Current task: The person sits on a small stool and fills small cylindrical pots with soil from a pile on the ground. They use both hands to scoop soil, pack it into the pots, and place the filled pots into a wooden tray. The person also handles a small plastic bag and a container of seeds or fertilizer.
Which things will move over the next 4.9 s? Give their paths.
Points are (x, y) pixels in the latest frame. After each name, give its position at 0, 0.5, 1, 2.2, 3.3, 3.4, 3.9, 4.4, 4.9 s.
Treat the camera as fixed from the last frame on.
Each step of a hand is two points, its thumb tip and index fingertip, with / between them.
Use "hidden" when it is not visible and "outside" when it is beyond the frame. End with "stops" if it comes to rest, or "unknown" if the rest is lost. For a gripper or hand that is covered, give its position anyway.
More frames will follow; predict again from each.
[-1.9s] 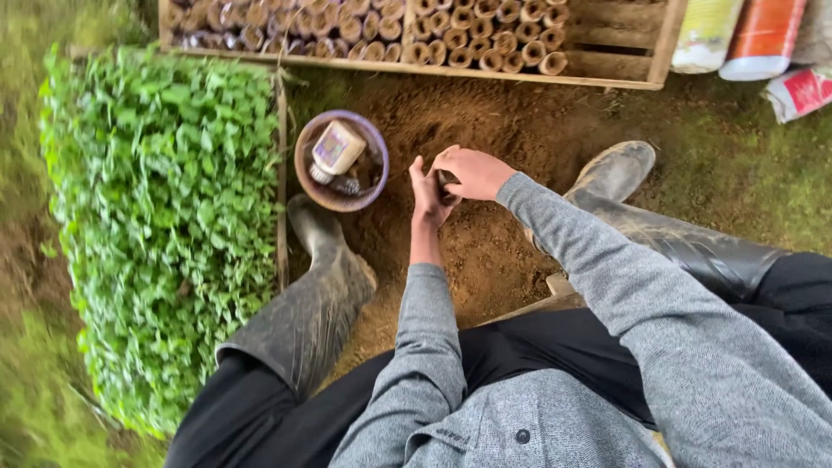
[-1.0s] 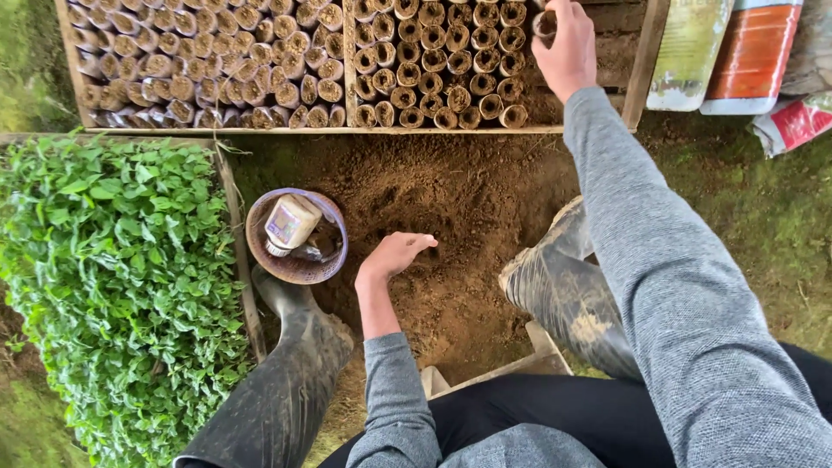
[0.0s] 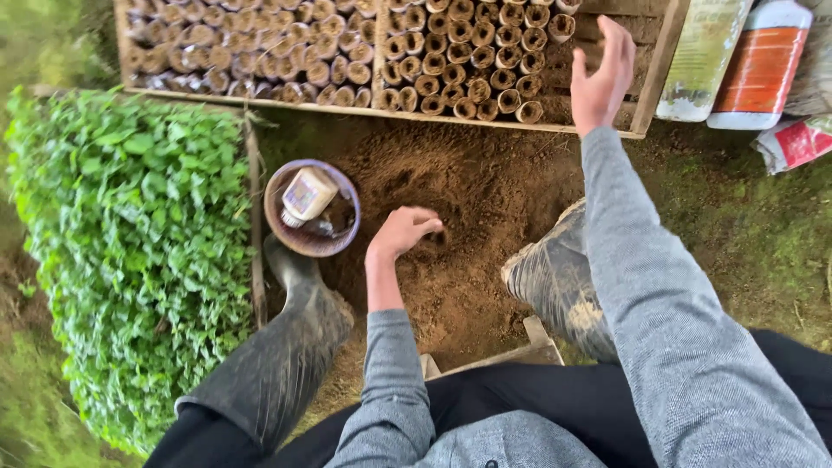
small plastic bag pot: hidden hidden hidden (344, 218) (407, 217) (407, 212) (412, 221) (406, 225) (408, 216)
left hand: (437, 228)/(440, 224) (361, 217)/(402, 210) (375, 235)/(388, 237) (337, 258)/(338, 249) (384, 223)/(384, 199) (401, 227)/(397, 201) (395, 221)/(405, 221) (397, 217)/(407, 220) (400, 218)/(406, 213)
right hand: (575, 47)/(600, 16) (421, 253)/(394, 240) (404, 219)/(387, 217) (351, 213)/(351, 213) (427, 220)/(423, 216) (427, 219)/(424, 214) (432, 214)/(431, 209) (403, 233)/(408, 235) (416, 224)/(418, 224)

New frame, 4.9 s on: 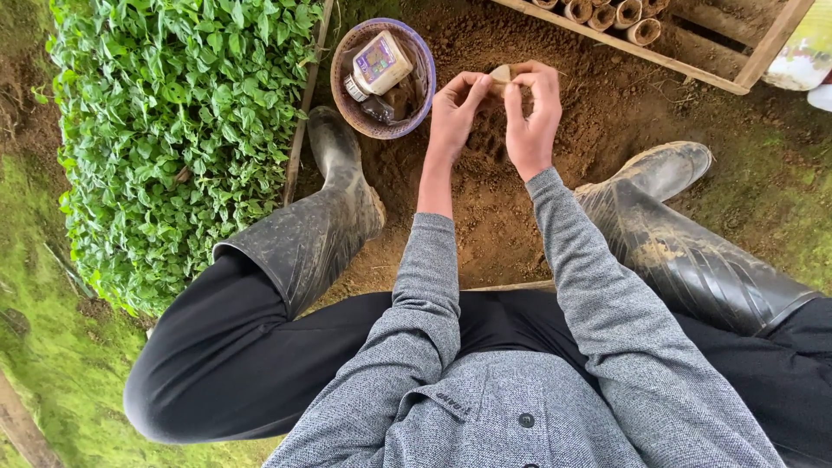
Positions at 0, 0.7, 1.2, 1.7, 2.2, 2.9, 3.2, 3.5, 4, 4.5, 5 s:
small plastic bag pot: (502, 79) (489, 84) (499, 83) (496, 86) (482, 93) (480, 98) (487, 99) (487, 84) (477, 82) (441, 76) (453, 99)
left hand: (489, 83)/(496, 80) (494, 85)/(493, 68) (487, 83)/(492, 64) (488, 80)/(480, 61) (476, 81)/(455, 64) (476, 83)/(449, 70) (489, 91)/(457, 73) (476, 84)/(456, 57) (478, 74)/(448, 43) (436, 69)/(398, 37) (438, 158)/(445, 143)
right hand: (510, 86)/(512, 87) (496, 90)/(501, 96) (512, 78)/(511, 79) (502, 79)/(502, 80) (495, 86)/(494, 93) (498, 90)/(492, 98) (498, 89)/(495, 92) (488, 95)/(490, 82) (504, 103)/(498, 78) (456, 142)/(504, 103) (474, 127)/(480, 97)

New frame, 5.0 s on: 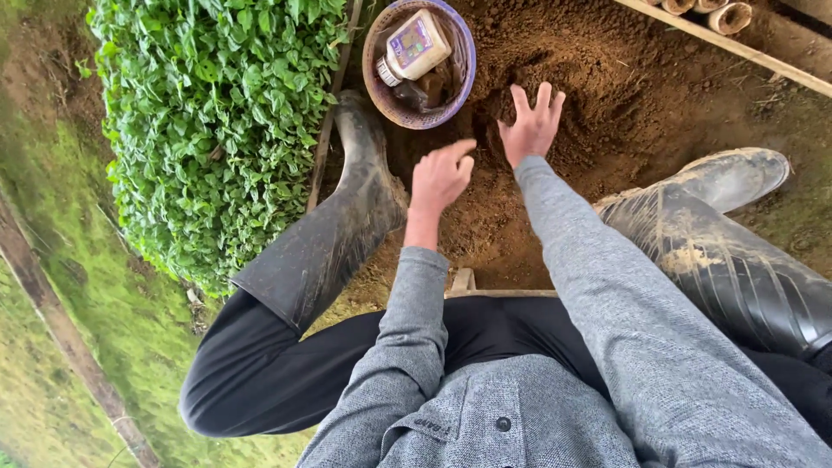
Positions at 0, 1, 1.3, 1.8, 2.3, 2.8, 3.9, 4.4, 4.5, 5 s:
small plastic bag pot: (482, 100) (502, 131) (496, 135) (492, 146) (503, 135) (481, 148) (498, 134) (506, 131) (504, 132) (497, 140)
left hand: (462, 161)/(471, 142) (524, 143)/(525, 128) (515, 149)/(513, 153) (499, 162)/(501, 168) (509, 147)/(515, 143) (488, 168)/(494, 165) (505, 149)/(507, 150) (507, 150)/(512, 152) (512, 147)/(508, 155) (512, 158)/(513, 152)
right hand: (505, 118)/(515, 86) (522, 140)/(492, 105) (544, 160)/(516, 94) (523, 131)/(509, 109) (531, 129)/(487, 106) (531, 136)/(510, 106) (545, 149)/(534, 90) (527, 135)/(506, 109) (523, 139)/(496, 108) (528, 137)/(493, 105)

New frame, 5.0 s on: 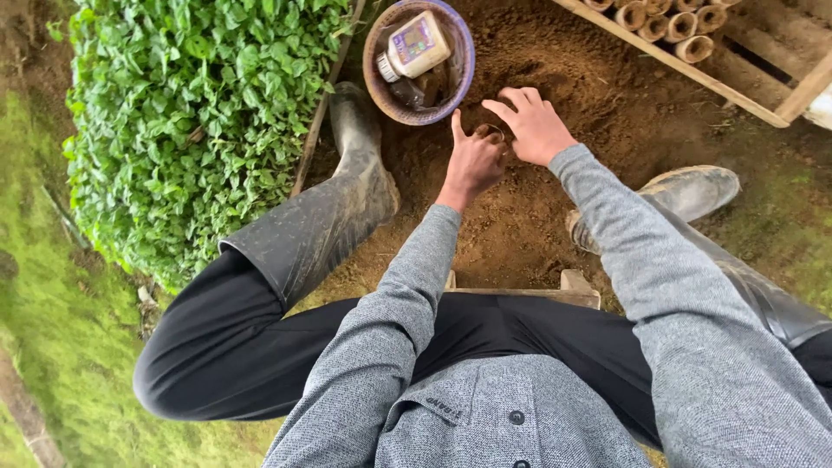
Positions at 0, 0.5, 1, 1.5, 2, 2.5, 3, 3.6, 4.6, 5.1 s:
small plastic bag pot: (489, 135) (495, 133) (501, 132) (499, 130) (489, 140) (484, 134) (504, 132) (496, 136) (519, 134) (527, 140)
left hand: (502, 154)/(502, 149) (499, 154)/(502, 155) (502, 151)/(505, 149) (503, 153)/(504, 151) (494, 150)/(498, 145) (466, 118)/(487, 128) (488, 113)/(509, 118) (486, 117)/(501, 122) (510, 119)/(532, 118) (515, 120)/(535, 120)
right hand: (517, 136)/(489, 101) (510, 131)/(500, 114) (522, 133)/(505, 95) (523, 137)/(506, 108) (514, 139)/(498, 114) (494, 149)/(490, 124) (509, 151)/(506, 123) (528, 155)/(523, 127) (520, 153)/(526, 122) (527, 146)/(532, 148)

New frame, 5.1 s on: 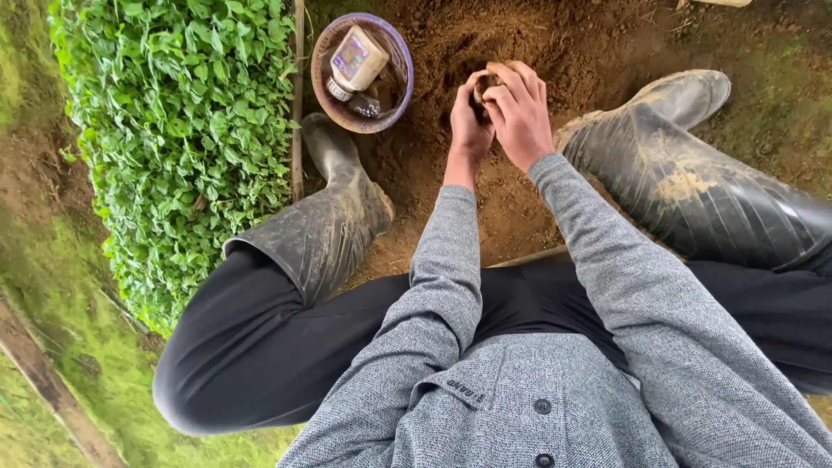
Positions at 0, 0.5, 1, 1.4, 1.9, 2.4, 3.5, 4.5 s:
small plastic bag pot: (485, 92) (480, 93) (481, 93) (463, 95) (467, 99) (468, 94) (469, 96) (458, 108)
left hand: (471, 80)/(489, 73) (470, 78)/(489, 79) (466, 82)/(486, 80) (446, 83)/(464, 84) (453, 85)/(472, 76) (455, 81)/(477, 82) (458, 85)/(477, 83) (441, 99)/(456, 97)
right hand: (484, 96)/(488, 95) (484, 104)/(479, 73) (483, 107)/(473, 83) (493, 113)/(488, 79) (469, 104)/(466, 68) (467, 113)/(461, 75) (474, 113)/(468, 79) (490, 110)/(487, 81)

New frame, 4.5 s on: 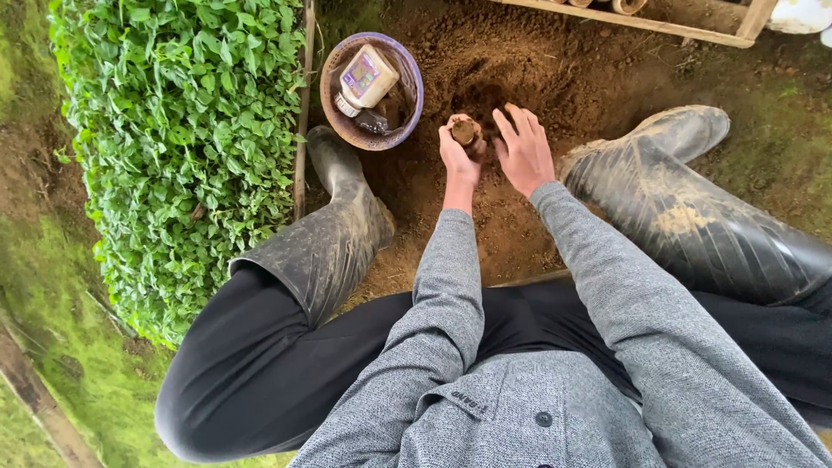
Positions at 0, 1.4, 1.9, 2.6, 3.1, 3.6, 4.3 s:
small plastic bag pot: (464, 133) (472, 129) (472, 132) (632, 25) outside outside outside
left hand: (447, 123)/(462, 122) (456, 119)/(475, 117) (456, 115)/(479, 114) (482, 115)/(486, 120) (439, 133)/(414, 131) (448, 124)/(422, 125) (449, 163)/(434, 150)
right hand: (496, 136)/(493, 108) (473, 147)/(468, 116) (478, 148)/(464, 117) (611, 36)/(615, 31) outside outside (581, 90)/(600, 69)

